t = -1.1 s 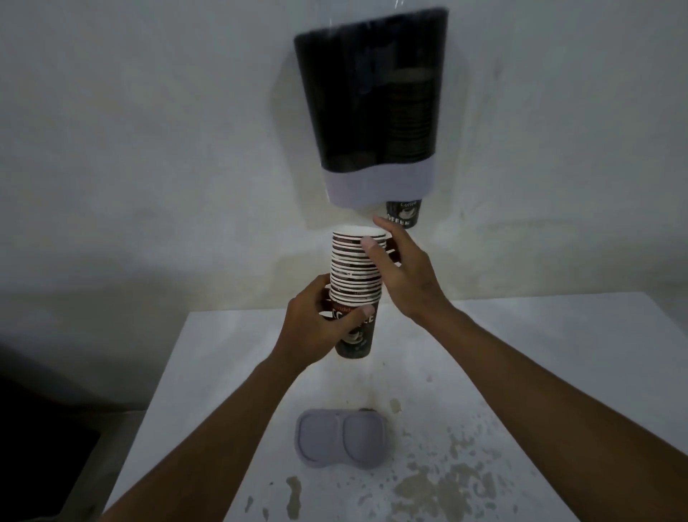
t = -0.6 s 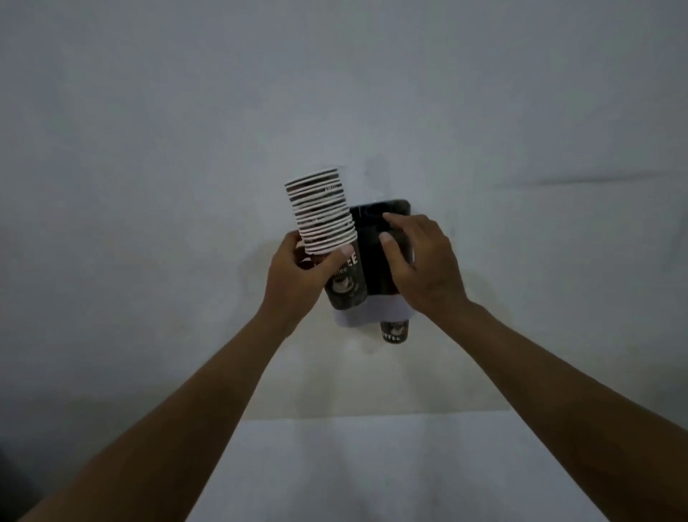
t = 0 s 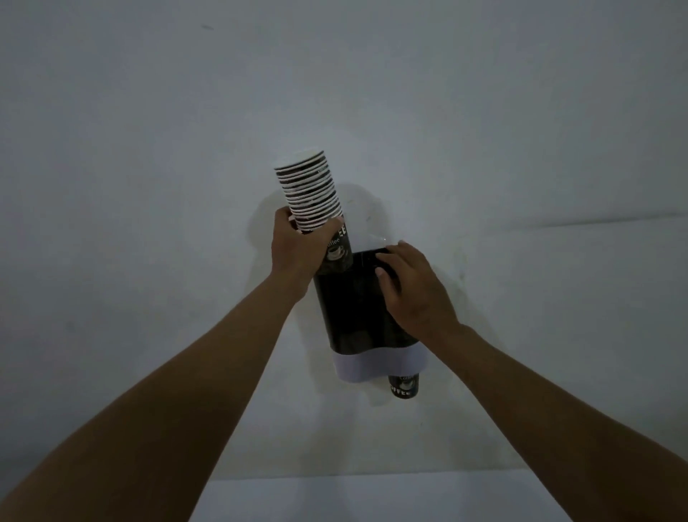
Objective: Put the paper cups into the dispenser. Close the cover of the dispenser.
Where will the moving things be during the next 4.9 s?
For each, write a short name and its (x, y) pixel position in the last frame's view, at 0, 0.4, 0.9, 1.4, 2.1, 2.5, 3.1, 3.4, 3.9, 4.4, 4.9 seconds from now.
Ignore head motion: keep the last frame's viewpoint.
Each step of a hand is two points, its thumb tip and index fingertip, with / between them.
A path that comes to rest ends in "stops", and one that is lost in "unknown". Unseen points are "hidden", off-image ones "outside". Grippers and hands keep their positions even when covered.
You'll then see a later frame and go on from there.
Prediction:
stack of printed paper cups: (316, 213) (345, 239) (340, 275) (353, 342) (353, 342) (353, 343) (352, 345) (353, 349) (353, 352) stops
left hand: (342, 219)/(306, 208) (366, 245)/(332, 228) (359, 256)/(313, 227) (350, 262)/(333, 252) (358, 390)/(326, 362) (376, 387)/(357, 373) (373, 384)/(355, 371) (375, 389)/(350, 373) (375, 396)/(355, 378) (376, 389)/(354, 368) (374, 389)/(356, 369)
right hand: (383, 272)/(382, 257) (380, 271)/(379, 255) (382, 272)/(380, 257) (382, 274)/(381, 251) (402, 385)/(424, 355) (389, 378)/(406, 356) (389, 381)/(411, 362) (389, 386)/(411, 368) (390, 382)/(409, 365) (386, 377)/(408, 359) (386, 384)/(409, 359)

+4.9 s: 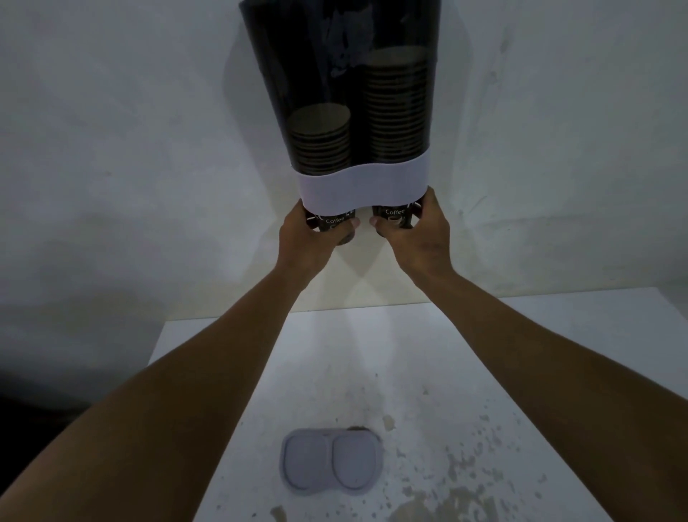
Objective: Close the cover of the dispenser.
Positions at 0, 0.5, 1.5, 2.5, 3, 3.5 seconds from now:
stack of printed paper cups: (326, 172) (327, 173) (327, 200) stops
lavender dispenser cover: (331, 460) (331, 460) (333, 463) (339, 351) (360, 94) outside
left hand: (355, 224)/(332, 201) (357, 223)/(329, 203) (331, 487)/(314, 426) (319, 383)/(311, 324) (336, 174)/(300, 49) (354, 21)/outside
right hand: (371, 218)/(403, 186) (370, 227)/(406, 190) (343, 469)/(349, 417) (359, 390)/(364, 308) (387, 174)/(402, 52) (400, 11)/outside

